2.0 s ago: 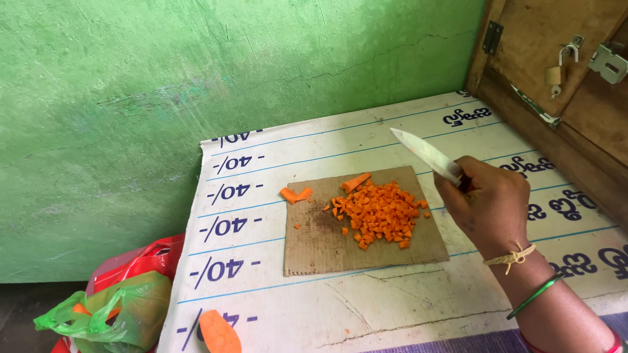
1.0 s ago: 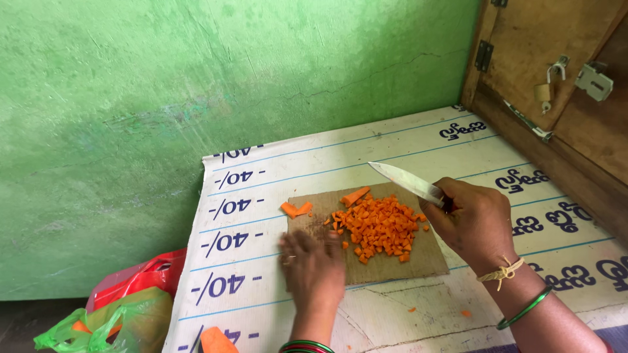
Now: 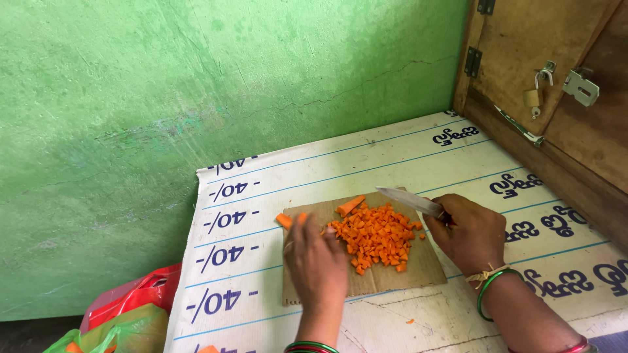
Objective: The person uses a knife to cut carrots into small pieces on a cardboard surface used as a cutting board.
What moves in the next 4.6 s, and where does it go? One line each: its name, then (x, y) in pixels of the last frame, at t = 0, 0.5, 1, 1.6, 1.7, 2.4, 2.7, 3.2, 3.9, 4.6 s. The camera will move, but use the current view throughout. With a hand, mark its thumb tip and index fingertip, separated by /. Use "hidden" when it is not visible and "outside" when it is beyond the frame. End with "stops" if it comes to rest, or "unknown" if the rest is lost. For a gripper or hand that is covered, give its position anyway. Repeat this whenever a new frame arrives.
kitchen knife: (420, 204) (403, 210) (386, 207) (340, 229) (331, 253) (336, 261) (338, 252) (340, 253) (332, 268) (332, 277)
flat oblong carrot piece: (285, 222) (320, 237) (358, 253) (305, 252) stops
small tapered carrot piece: (301, 218) (301, 217) (346, 222) (283, 240) (279, 239) (285, 246) (300, 246) (275, 243) stops
left hand: (331, 230)/(314, 214) (298, 218)/(288, 210) (343, 231)/(342, 225) (288, 245)/(281, 240) (284, 244)/(277, 240) (292, 252)/(289, 244) (301, 264)/(297, 235) (286, 253)/(275, 231) (311, 263)/(300, 246) (311, 264)/(299, 247)
right hand: (429, 214)/(436, 207) (415, 220)/(422, 211) (384, 228)/(405, 210) (361, 259)/(366, 253) (356, 277)/(358, 270) (360, 288)/(360, 280) (357, 282)/(360, 275) (357, 280)/(364, 272) (361, 295)/(355, 271) (376, 333)/(355, 284)

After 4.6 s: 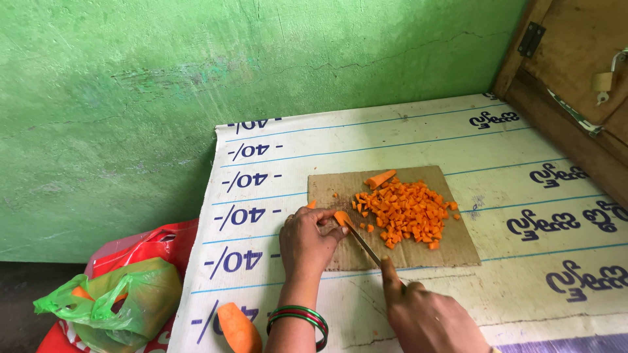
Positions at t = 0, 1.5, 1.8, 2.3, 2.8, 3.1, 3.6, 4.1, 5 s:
kitchen knife: (367, 248) (366, 253) (418, 169) (420, 177) (405, 210) (403, 221) (400, 228) (398, 223) (405, 220)
flat oblong carrot piece: (342, 219) (320, 225) (317, 223) (311, 219) stops
thin carrot strip: hidden (352, 215) (365, 217) (387, 221) (411, 224) (417, 231) stops
left hand: (345, 232)/(332, 214) (332, 226)/(318, 215) (342, 209)/(334, 210) (367, 202)/(366, 196) (403, 220)/(407, 224) (407, 227)/(412, 222) (404, 227)/(413, 226) (397, 223)/(408, 218) (409, 226)/(413, 222)
right hand: (412, 308)/(391, 257) (409, 311)/(389, 257) (430, 214)/(437, 194) (438, 196)/(447, 199) (399, 243)/(433, 221) (400, 245)/(431, 228) (401, 241)/(430, 229) (405, 236)/(430, 226) (402, 246)/(433, 224)

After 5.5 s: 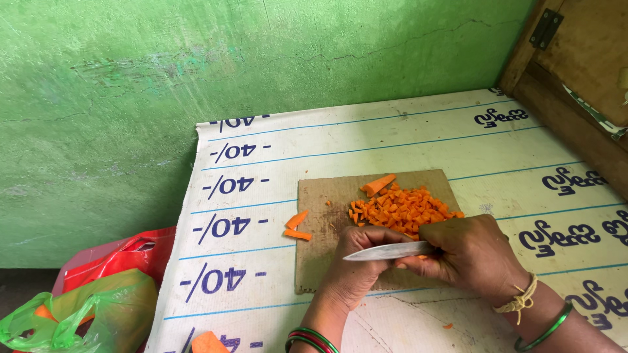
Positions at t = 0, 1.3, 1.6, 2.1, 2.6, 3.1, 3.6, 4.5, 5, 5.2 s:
kitchen knife: (397, 251) (407, 217) (399, 241) (395, 250) (398, 243) (396, 256) (396, 255) (553, 188) (531, 197) (495, 182)
thin carrot strip: (420, 257) (402, 234) (417, 253) (417, 254) (416, 254) (419, 261) (426, 257) hidden hidden hidden
left hand: (406, 251)/(413, 249) (398, 237)/(399, 226) (408, 250)/(412, 243) (404, 247)/(408, 241) (409, 249)/(401, 226) (408, 255)/(389, 229) (406, 247)/(384, 234) (430, 352)/(426, 327) outside/(425, 352) (414, 286)/(419, 279)
right hand: (402, 269)/(434, 251) (403, 263)/(440, 228) (398, 273)/(433, 247) (401, 271)/(427, 251) (397, 276)/(432, 250) (398, 283)/(422, 254) (400, 278)/(420, 251) (536, 222)/(574, 226) (531, 236)/(542, 229) (493, 224)/(501, 224)

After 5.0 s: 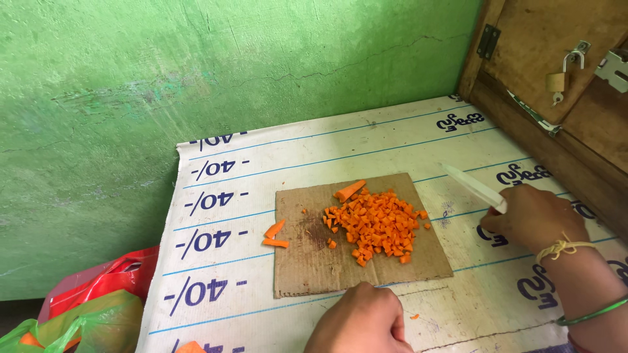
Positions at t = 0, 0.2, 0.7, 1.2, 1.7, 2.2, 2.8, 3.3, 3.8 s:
kitchen knife: (483, 192) (447, 181) (424, 184) (447, 186) (430, 178) (429, 188) (429, 211) (424, 192) (415, 200)
flat oblong carrot piece: (276, 243) (276, 243) (276, 243) (276, 243) (276, 243) (276, 244) (320, 250) (316, 262) (315, 265)
small tapered carrot piece: (275, 229) (275, 229) (275, 229) (275, 229) (275, 229) (276, 237) (318, 232) stops
small carrot cube: hidden hidden (442, 234) (443, 233) (450, 242) (446, 242) (441, 247) (455, 256) (461, 258)
left hand: (393, 346)/(390, 342) (378, 281)/(382, 274) (415, 321)/(414, 316) (317, 246)/(328, 232) (252, 244)/(248, 232) (287, 243)/(271, 233) (315, 229)/(308, 217) (322, 233)/(312, 222) (321, 234)/(313, 223)
right hand: (485, 228)/(495, 221) (448, 219)/(456, 218) (423, 211)/(436, 211) (444, 213)/(470, 208) (429, 214)/(437, 221) (428, 225)/(436, 224) (443, 248)/(455, 243) (434, 232)/(441, 232) (414, 235)/(426, 231)

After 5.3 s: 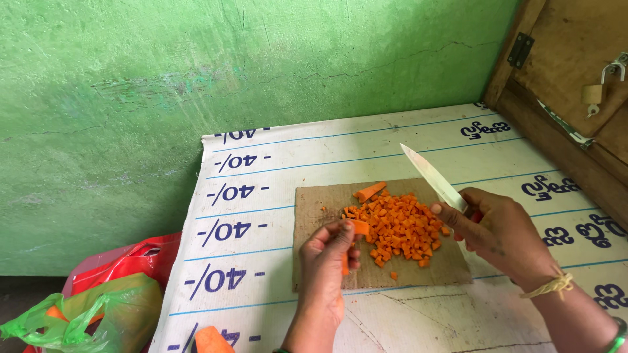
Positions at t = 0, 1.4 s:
kitchen knife: (439, 182) (408, 222)
small tapered carrot piece: (358, 227) (403, 243)
left hand: (352, 226)/(355, 226) (393, 241)/(397, 243)
right hand: (431, 213)/(452, 229) (403, 266)/(427, 229)

